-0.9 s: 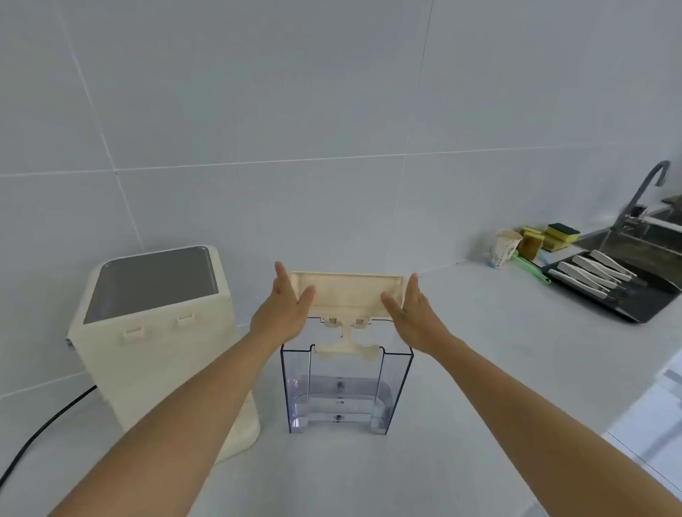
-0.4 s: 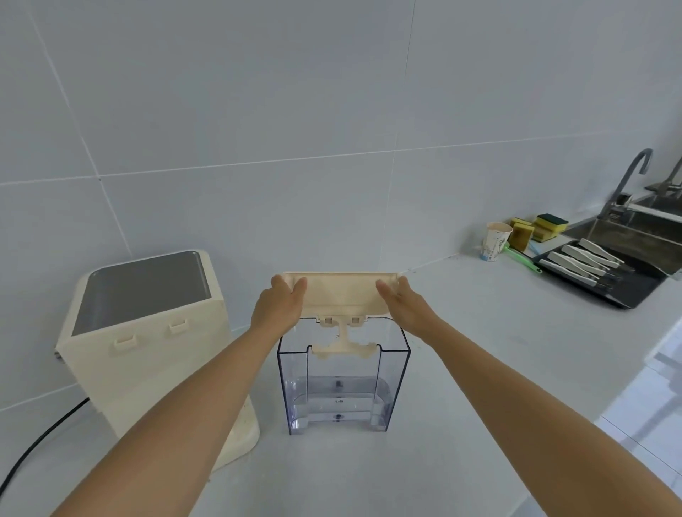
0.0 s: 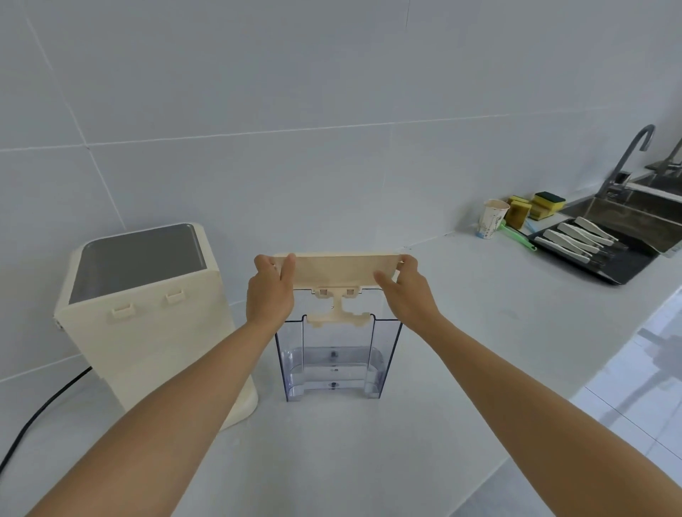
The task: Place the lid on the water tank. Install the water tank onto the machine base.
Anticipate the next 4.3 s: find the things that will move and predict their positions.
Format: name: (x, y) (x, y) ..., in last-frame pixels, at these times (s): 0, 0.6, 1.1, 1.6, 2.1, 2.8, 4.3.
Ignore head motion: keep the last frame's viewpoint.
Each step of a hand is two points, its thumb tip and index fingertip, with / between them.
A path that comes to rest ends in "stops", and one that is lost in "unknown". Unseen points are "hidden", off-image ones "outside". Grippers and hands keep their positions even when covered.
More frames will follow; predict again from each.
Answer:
cream plastic tank lid: (337, 271) (339, 302) (339, 305) (334, 304) (336, 307) (341, 329) (317, 314)
clear plastic water tank: (337, 352) (337, 352) (337, 352) (337, 356) (335, 362) (334, 400) (315, 373)
left hand: (289, 254)/(278, 268) (280, 304)/(274, 316) (280, 309)/(275, 316) (309, 303)/(274, 323) (304, 293)/(270, 295) (341, 298)/(331, 291) (291, 343)/(287, 297)
right hand: (377, 269)/(394, 259) (383, 318)/(397, 303) (386, 322)/(396, 303) (372, 285)/(381, 278) (363, 314)/(386, 316) (354, 318)/(369, 335) (345, 299)/(360, 293)

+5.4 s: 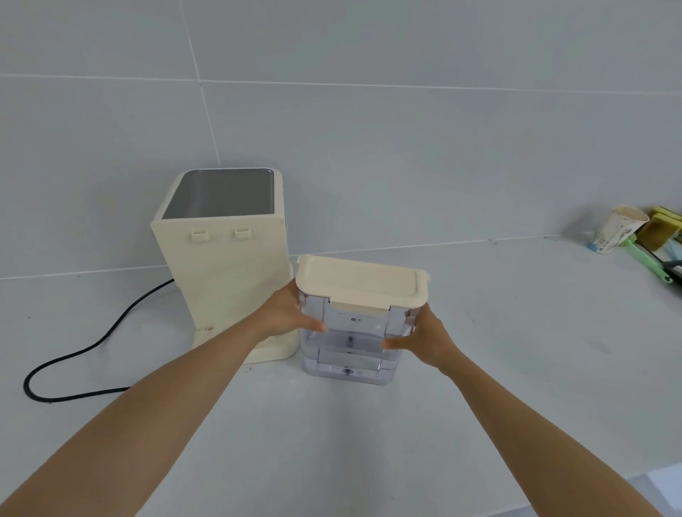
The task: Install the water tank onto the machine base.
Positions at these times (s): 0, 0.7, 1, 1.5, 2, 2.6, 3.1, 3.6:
cream plastic tank lid: (361, 282) (266, 225) (243, 225) (219, 227) (222, 226) (226, 231) stops
clear plastic water tank: (354, 341) (268, 293) (246, 296) (225, 297) (224, 292) (229, 295) (231, 300) (231, 301)
left hand: (329, 327)/(316, 283) (231, 285)/(212, 248) (210, 289)/(196, 253) (189, 291)/(183, 252) (190, 286)/(184, 248) (194, 291)/(189, 256) (196, 296)/(189, 257) (196, 289)/(175, 256)
right hand: (378, 343)/(401, 295) (292, 291)/(312, 240) (271, 292)/(294, 247) (251, 293)/(270, 249) (254, 287)/(272, 255) (255, 289)/(275, 257) (255, 293)/(278, 260) (255, 291)/(282, 261)

